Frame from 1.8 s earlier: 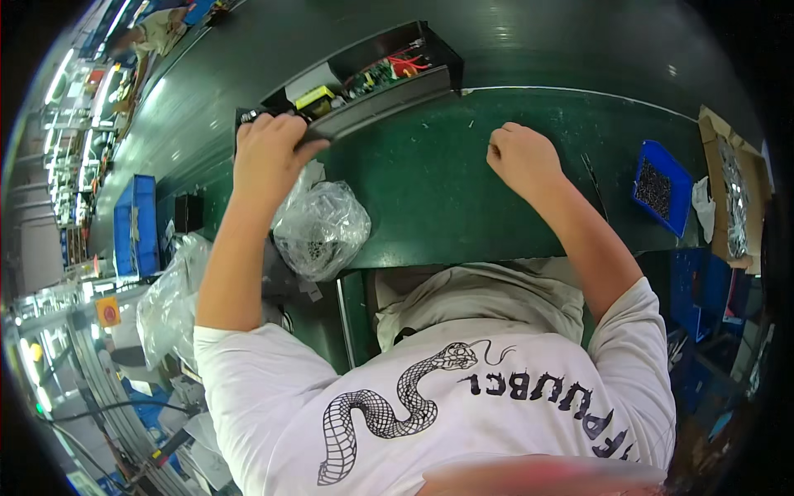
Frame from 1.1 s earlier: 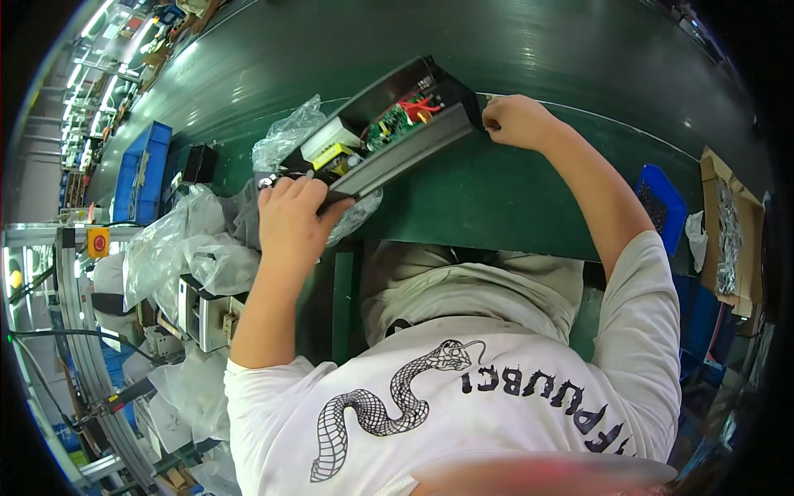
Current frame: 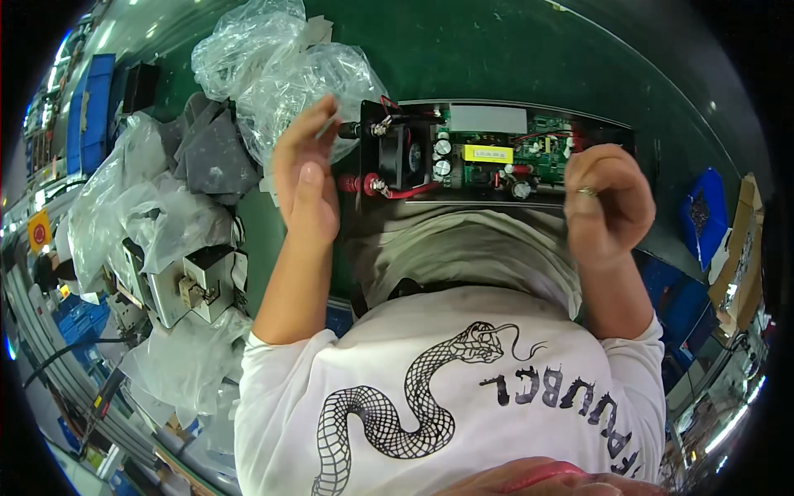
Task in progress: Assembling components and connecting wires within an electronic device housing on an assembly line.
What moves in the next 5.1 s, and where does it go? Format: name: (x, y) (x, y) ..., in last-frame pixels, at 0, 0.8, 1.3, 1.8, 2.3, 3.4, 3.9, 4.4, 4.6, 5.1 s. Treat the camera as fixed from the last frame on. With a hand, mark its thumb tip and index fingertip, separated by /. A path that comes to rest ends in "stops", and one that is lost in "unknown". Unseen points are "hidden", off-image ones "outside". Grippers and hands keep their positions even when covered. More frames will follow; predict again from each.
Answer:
open black inverter housing with circuit board: (496, 153) (494, 156) (501, 158) (513, 160) (521, 161) stops
small metal screw: (586, 191) (604, 213) (611, 211) (618, 195) (597, 210) (645, 207) (647, 207) (645, 205) (646, 205) (641, 199)
left hand: (307, 164)/(320, 113) (354, 161)/(385, 110) (409, 167)/(397, 101) (437, 153)/(425, 97) (432, 148)/(427, 110) (474, 132)/(457, 139) (467, 109)/(452, 121) (475, 112)/(458, 121) (472, 115)/(462, 119) (469, 107)/(465, 114)
right hand: (570, 191)/(581, 174) (578, 226)/(603, 213) (596, 225)/(610, 212) (606, 219)/(619, 192) (587, 219)/(604, 196) (633, 212)/(645, 209) (647, 232)/(645, 209) (645, 228)/(643, 205) (646, 228)/(644, 208) (643, 221)/(638, 197)

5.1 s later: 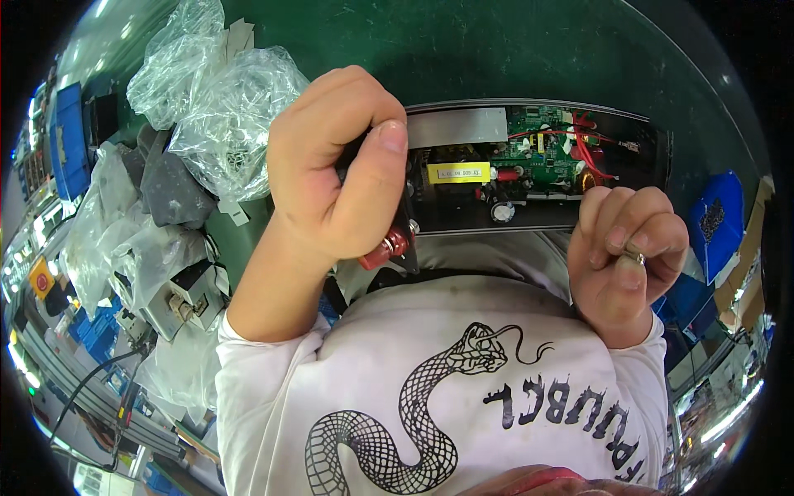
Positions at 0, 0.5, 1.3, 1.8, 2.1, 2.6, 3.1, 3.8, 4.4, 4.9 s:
open black inverter housing with circuit board: (490, 169) (483, 132) (489, 125) stops
small metal screw: (633, 255) (609, 213) hidden hidden hidden hidden hidden hidden (534, 169) (543, 166)
left hand: (394, 127)/(391, 136) (330, 115)/(314, 89) (379, 268)/(383, 266) (359, 273)/(383, 254) (364, 270)/(365, 264) (359, 271)/(354, 262) (341, 244)/(341, 239) (353, 290)/(342, 280) (346, 315)/(337, 293) (198, 290)/(247, 246)
right hand: (625, 296)/(630, 246) (598, 210)/(606, 204) (609, 138)/(612, 130) (604, 144)/(606, 136) (588, 145)/(590, 139) (559, 151)/(564, 154) (544, 154)/(553, 158) (536, 157)/(544, 157) (530, 174)/(542, 178) (541, 168)/(549, 172)

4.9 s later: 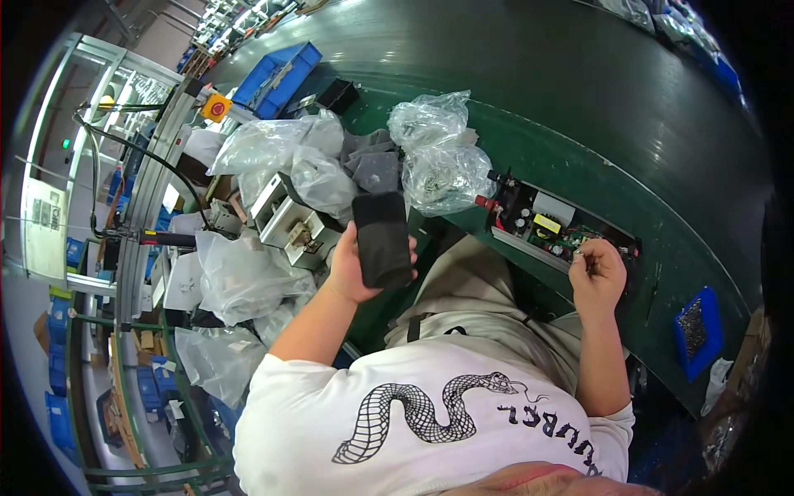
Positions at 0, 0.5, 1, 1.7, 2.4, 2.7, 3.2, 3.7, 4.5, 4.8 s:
black smartphone with printed case: (382, 239) (366, 141) (371, 123) (373, 126) (365, 126) (362, 125) (360, 125) (367, 132) (411, 132) (411, 132)
small metal screw: (578, 253) (574, 250) (576, 251) (575, 253) (576, 253) (577, 253) (574, 253) (560, 280) (534, 321) (548, 317)
left hand: (347, 219)/(402, 223) (341, 125)/(371, 126) (359, 100)/(375, 107) (364, 103)/(385, 109) (347, 114)/(371, 114) (340, 115)/(369, 115) (338, 111)/(362, 110) (363, 116)/(351, 119) (518, 320)/(535, 312) (526, 314)/(543, 307)
right hand: (577, 257)/(580, 253) (574, 254)/(577, 252) (574, 257)/(579, 254) (575, 259)/(580, 254) (575, 257)/(579, 254) (575, 257)/(579, 254) (574, 257)/(578, 254) (571, 256)/(576, 252) (529, 321)/(529, 321) (549, 318)/(554, 314)

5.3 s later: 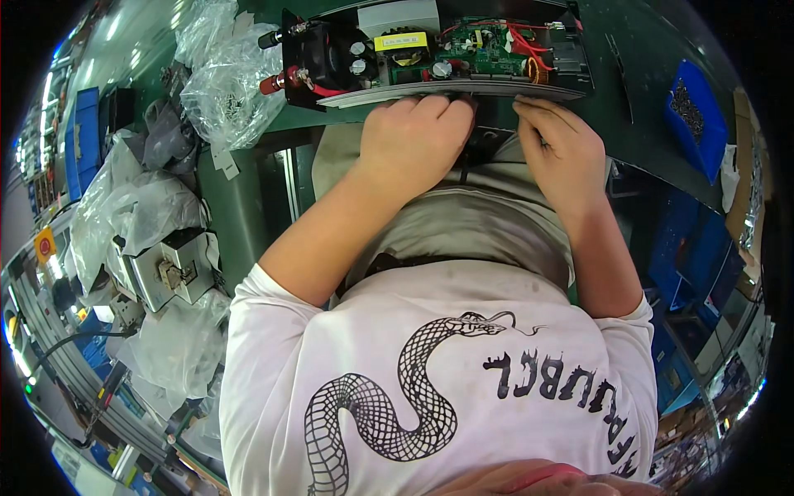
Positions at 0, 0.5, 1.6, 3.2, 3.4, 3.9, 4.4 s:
open black inverter housing with circuit board: (432, 50) (432, 50) (430, 54) (432, 80) (435, 77) (437, 74) (438, 71)
left hand: (454, 125)/(458, 117) (464, 116)/(452, 120) (457, 96)/(464, 85) (461, 136)/(477, 109) (471, 131)/(474, 121) (477, 129)/(482, 116) (466, 127)/(471, 116)
right hand: (525, 118)/(519, 106) (509, 114)/(505, 98) (517, 113)/(537, 118) (528, 131)/(521, 105) (533, 121)/(519, 99) (532, 119)/(526, 111) (530, 116)/(524, 106)

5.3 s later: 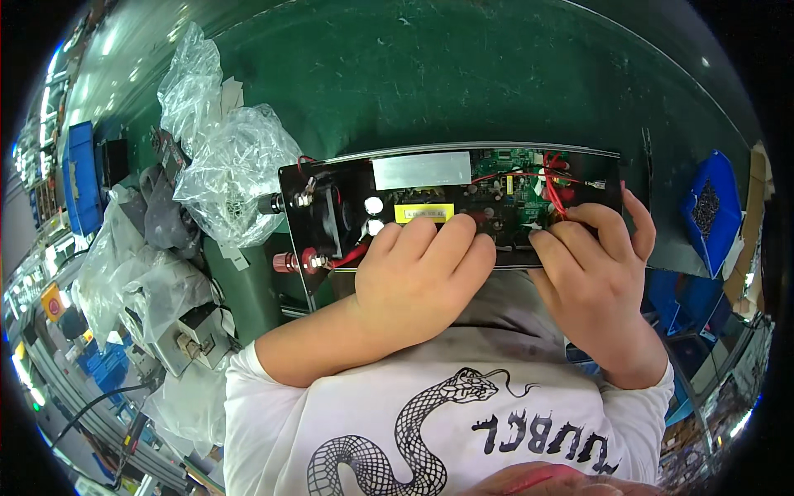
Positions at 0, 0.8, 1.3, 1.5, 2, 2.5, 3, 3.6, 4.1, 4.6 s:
open black inverter housing with circuit board: (457, 211) (459, 203) (469, 174) (453, 200) stops
small metal screw: hidden hidden hidden hidden hidden hidden (424, 289) (429, 265) (433, 271) (454, 224)
left hand: (467, 266)/(476, 244) (473, 258)/(474, 247) (482, 229)/(480, 224) (441, 283)/(454, 277) (257, 178)/(249, 168) (243, 180)/(234, 175) (411, 271)/(393, 278) (420, 259)/(407, 268) (426, 270)/(407, 268) (398, 243)/(404, 232)
right hand: (544, 262)/(544, 237) (524, 257)/(518, 250) (547, 234)/(542, 212) (629, 284)/(640, 239) (570, 248)/(562, 209) (558, 238)/(537, 211) (435, 300)/(431, 304) (439, 279)/(439, 273) (443, 279)/(444, 271) (456, 236)/(457, 236)

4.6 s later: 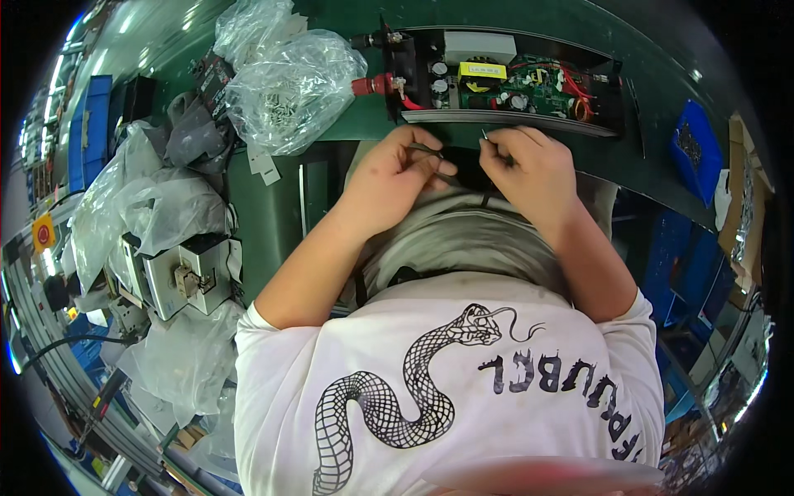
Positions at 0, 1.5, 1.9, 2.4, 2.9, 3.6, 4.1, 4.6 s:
black smartphone with printed case: (213, 78) (213, 78) (213, 78) (213, 78) (213, 78) (213, 78) (217, 65) (161, 80)
dark gray cloth: (193, 131) (193, 131) (193, 131) (193, 131) (132, 129) (518, 161) (563, 151) (560, 159)
left hand: (433, 158)/(438, 151) (432, 172)/(437, 167) (447, 173)/(443, 163) (248, 105)/(237, 104) (92, 162)/(91, 155) (448, 182)/(436, 139) (247, 71)/(212, 78) (163, 95)/(164, 91)
right hand: (486, 148)/(489, 143) (487, 139)/(494, 143) (491, 126)/(485, 105) (492, 120)/(491, 104) (490, 93)/(483, 66) (474, 174)/(461, 146) (544, 152)/(544, 112) (535, 161)/(538, 116)

